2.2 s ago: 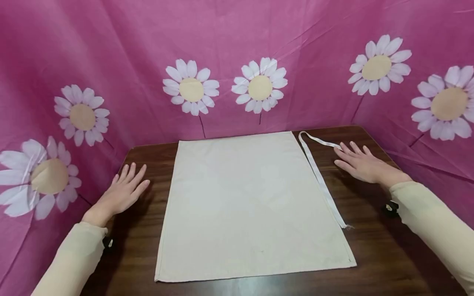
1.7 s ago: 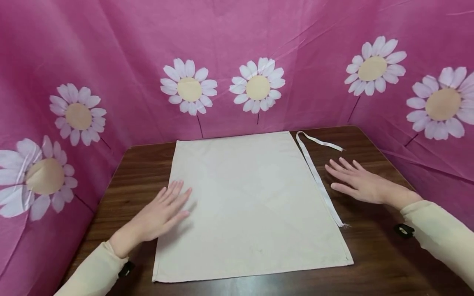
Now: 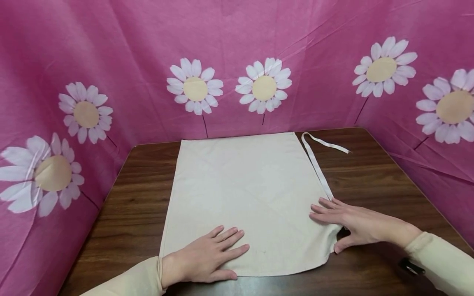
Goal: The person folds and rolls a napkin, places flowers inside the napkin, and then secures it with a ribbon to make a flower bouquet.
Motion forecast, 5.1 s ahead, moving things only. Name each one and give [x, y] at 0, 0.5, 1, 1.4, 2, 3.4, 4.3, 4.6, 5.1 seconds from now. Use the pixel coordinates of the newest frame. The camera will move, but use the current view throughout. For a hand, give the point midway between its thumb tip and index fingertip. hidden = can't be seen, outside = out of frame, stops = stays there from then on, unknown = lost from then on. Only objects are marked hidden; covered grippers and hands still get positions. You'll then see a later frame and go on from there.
cream cloth napkin: [244, 196] [244, 196] [242, 195] [237, 192] [232, 190] [232, 190] [234, 191] [234, 189] [232, 187]
left hand: [246, 266] [245, 260] [231, 252] [225, 240] [220, 230] [230, 193] [253, 166] [249, 162] [237, 150]
right hand: [330, 237] [323, 223] [311, 200] [291, 181] [269, 166] [265, 158] [259, 155] [260, 154] [274, 154]

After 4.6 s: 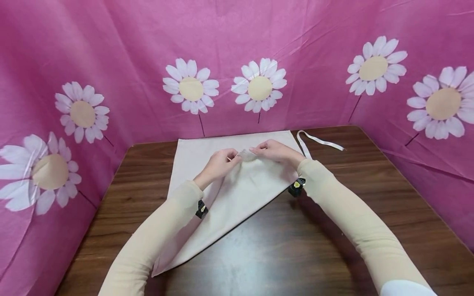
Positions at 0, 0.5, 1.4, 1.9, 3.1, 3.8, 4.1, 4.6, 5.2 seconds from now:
cream cloth napkin: [231, 187] [228, 185] [217, 178] [214, 177] [212, 177] [210, 175] stops
left hand: [245, 160] [233, 149] [203, 139] [198, 149] [196, 153] [183, 153] [178, 144] [178, 150] [179, 142]
right hand: [256, 152] [270, 152] [279, 144] [284, 146] [285, 143] [284, 136] [286, 129] [282, 133] [287, 130]

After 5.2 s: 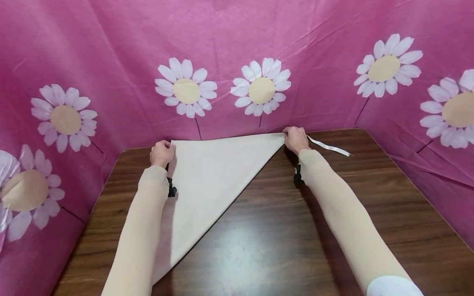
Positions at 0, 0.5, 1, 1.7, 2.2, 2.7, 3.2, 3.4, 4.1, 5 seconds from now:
left hand: [174, 147] [174, 150] [175, 149] [174, 147] [175, 148] [178, 148] [176, 148] [179, 146] [218, 226] [216, 207]
right hand: [290, 134] [289, 134] [292, 134] [283, 144] [282, 143] [284, 144] [286, 144] [282, 143] [235, 204] [222, 192]

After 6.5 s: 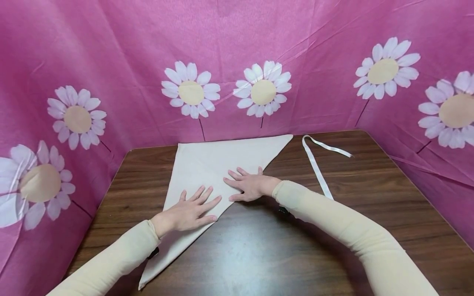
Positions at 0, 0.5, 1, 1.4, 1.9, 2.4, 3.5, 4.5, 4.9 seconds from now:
right hand: [229, 190] [236, 182] [248, 171] [261, 159] [274, 149] [280, 145] [283, 145] [251, 180] [263, 171]

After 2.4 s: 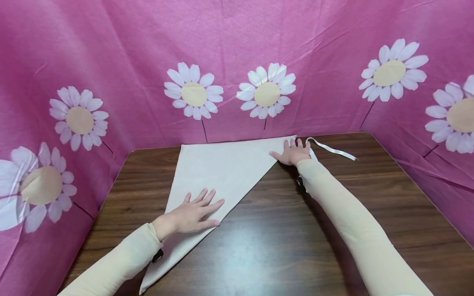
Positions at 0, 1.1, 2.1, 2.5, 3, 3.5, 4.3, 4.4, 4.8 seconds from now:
right hand: [284, 147] [286, 147] [254, 182] [266, 174] stops

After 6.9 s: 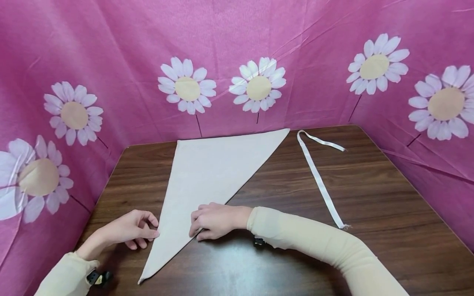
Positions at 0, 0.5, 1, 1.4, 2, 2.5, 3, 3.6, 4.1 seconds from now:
left hand: [159, 233] [152, 248] [158, 259] [154, 256] [169, 224] [178, 216] [182, 218] [181, 219] [178, 220]
right hand: [198, 243] [196, 241] [198, 236] [198, 235] [192, 230] [182, 206] [185, 202] stops

